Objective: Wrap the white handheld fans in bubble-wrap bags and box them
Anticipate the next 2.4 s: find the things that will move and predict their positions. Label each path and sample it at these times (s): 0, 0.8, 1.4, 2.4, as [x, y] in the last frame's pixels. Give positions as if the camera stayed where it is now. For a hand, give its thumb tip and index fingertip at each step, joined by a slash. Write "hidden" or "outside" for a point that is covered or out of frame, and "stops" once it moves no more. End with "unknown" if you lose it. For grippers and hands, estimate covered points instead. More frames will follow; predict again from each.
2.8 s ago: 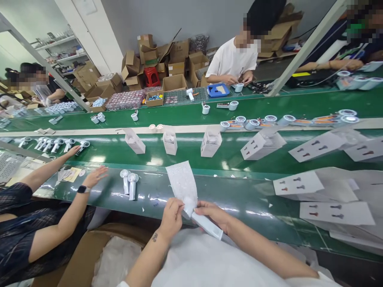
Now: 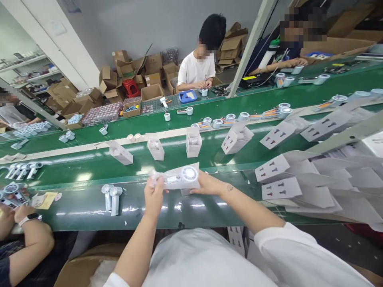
white handheld fan: [178, 178] [179, 187] hidden hidden
bubble-wrap bag: [174, 179] [179, 187] hidden hidden
white product box: [189, 185] [177, 182] [112, 178] [114, 158]
left hand: [160, 181]/[161, 182] [182, 204]/[179, 188] [110, 187]/[114, 184] [98, 179]/[100, 177]
right hand: [191, 193]/[184, 173] [179, 194]/[181, 182] [137, 181]/[136, 171] [173, 220]/[171, 219]

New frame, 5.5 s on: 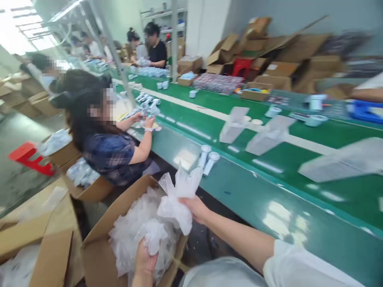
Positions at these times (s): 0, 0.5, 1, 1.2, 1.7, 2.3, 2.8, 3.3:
large bunch of bubble-wrap bags: [178, 198] [316, 220] [297, 209] [287, 204] [318, 192] [302, 191] [314, 199] [314, 199]
small wad of bubble-wrap bags: hidden [277, 187] [296, 162] [296, 162] hidden hidden hidden hidden
white handheld fan: [211, 163] [211, 163] [211, 163] [211, 163] [211, 163] [213, 160] [311, 174] [347, 205]
bubble-wrap bag: hidden hidden hidden hidden hidden [276, 166] [274, 172] [249, 177]
right hand: [180, 201]/[178, 196] [315, 219]/[314, 208] [304, 214]/[301, 214] [306, 215]/[309, 214] [365, 181]/[354, 179] [309, 173]/[304, 172] [339, 175]/[317, 177] [376, 202]/[348, 197]

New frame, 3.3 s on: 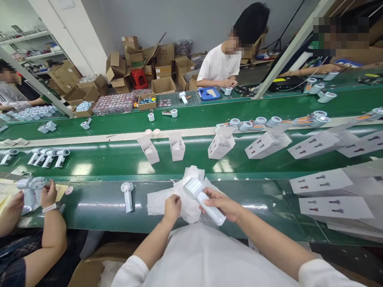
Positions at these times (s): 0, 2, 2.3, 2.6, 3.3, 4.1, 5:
white handheld fan: [203, 200] [211, 211] [197, 198] [197, 196] [239, 181] hidden hidden
bubble-wrap bag: [163, 202] [218, 218] [193, 195] [195, 193] [243, 181] hidden hidden
white product box: hidden [371, 207] [371, 207] [359, 206] [246, 189] [246, 183] [158, 156]
right hand: [204, 201]/[200, 195] [239, 218]/[232, 225] outside outside [255, 191]/[252, 186] [260, 199]/[258, 187] [237, 187]/[239, 180]

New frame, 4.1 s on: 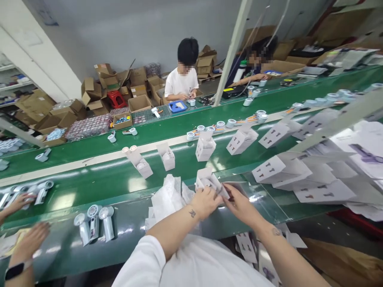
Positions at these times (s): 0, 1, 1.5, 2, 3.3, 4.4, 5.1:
white product box: [211, 185] [137, 175] [130, 164] stops
white handheld fan: [107, 222] [107, 222] [107, 222] [115, 213] [168, 221] [181, 235] [221, 188]
bubble-wrap bag: hidden hidden hidden [156, 207] [159, 208] [180, 221] [214, 185]
white product box: hidden [213, 187] [212, 188] [211, 188] [211, 188] [211, 188] [220, 194]
left hand: [215, 203]/[217, 198] [124, 187]/[114, 187] [113, 183]/[108, 177] [123, 218]/[125, 228] [152, 207]/[151, 213] [172, 232]/[174, 227] [203, 180]/[204, 179]
right hand: [224, 197]/[222, 185] [205, 190]/[207, 183] unknown

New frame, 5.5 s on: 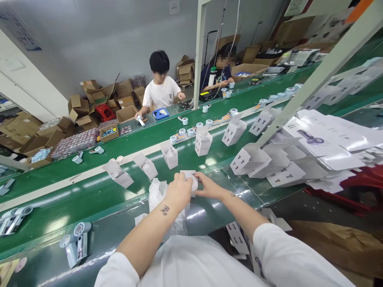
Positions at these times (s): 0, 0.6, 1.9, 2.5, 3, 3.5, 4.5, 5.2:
white product box: [189, 182] [196, 183] [111, 186] [68, 191] [70, 194] stops
white handheld fan: [82, 239] [82, 239] [82, 239] [82, 239] [99, 229] [150, 222] [150, 245] [151, 238]
bubble-wrap bag: hidden hidden [143, 231] [143, 231] [143, 231] [142, 229] [115, 238] [125, 228]
left hand: [186, 187]/[190, 182] [191, 182]/[191, 181] [117, 205]/[122, 205] [88, 202]/[91, 198] [101, 228]/[104, 236] [133, 241]/[136, 238] [123, 255]/[126, 243] [131, 247]/[134, 239]

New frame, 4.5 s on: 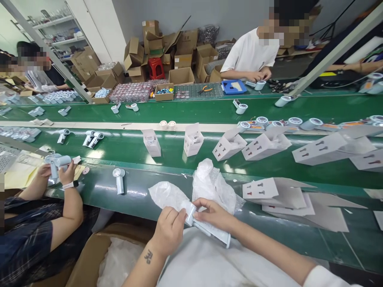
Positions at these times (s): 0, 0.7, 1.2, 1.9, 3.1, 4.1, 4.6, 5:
white handheld fan: [206, 224] [205, 218] [205, 214] [203, 217] [240, 195] [275, 185] hidden hidden
bubble-wrap bag: [169, 197] [175, 192] [177, 195] [178, 199] [256, 195] [293, 187] hidden hidden
white product box: [269, 191] [269, 191] [269, 191] [269, 191] [289, 194] [296, 185] [282, 191] [257, 180]
left hand: [181, 219]/[187, 211] [181, 212]/[185, 207] [194, 214]/[195, 216] [192, 218]/[193, 221] [245, 176]/[240, 180] [335, 217]/[327, 215] [284, 211]/[280, 194] [257, 195]/[256, 194]
right hand: [194, 215]/[191, 209] [198, 204]/[198, 201] [202, 203]/[204, 199] [199, 195]/[204, 201] [314, 207]/[308, 188] [309, 199]/[301, 191] [297, 205]/[294, 190] [323, 219]/[318, 210]

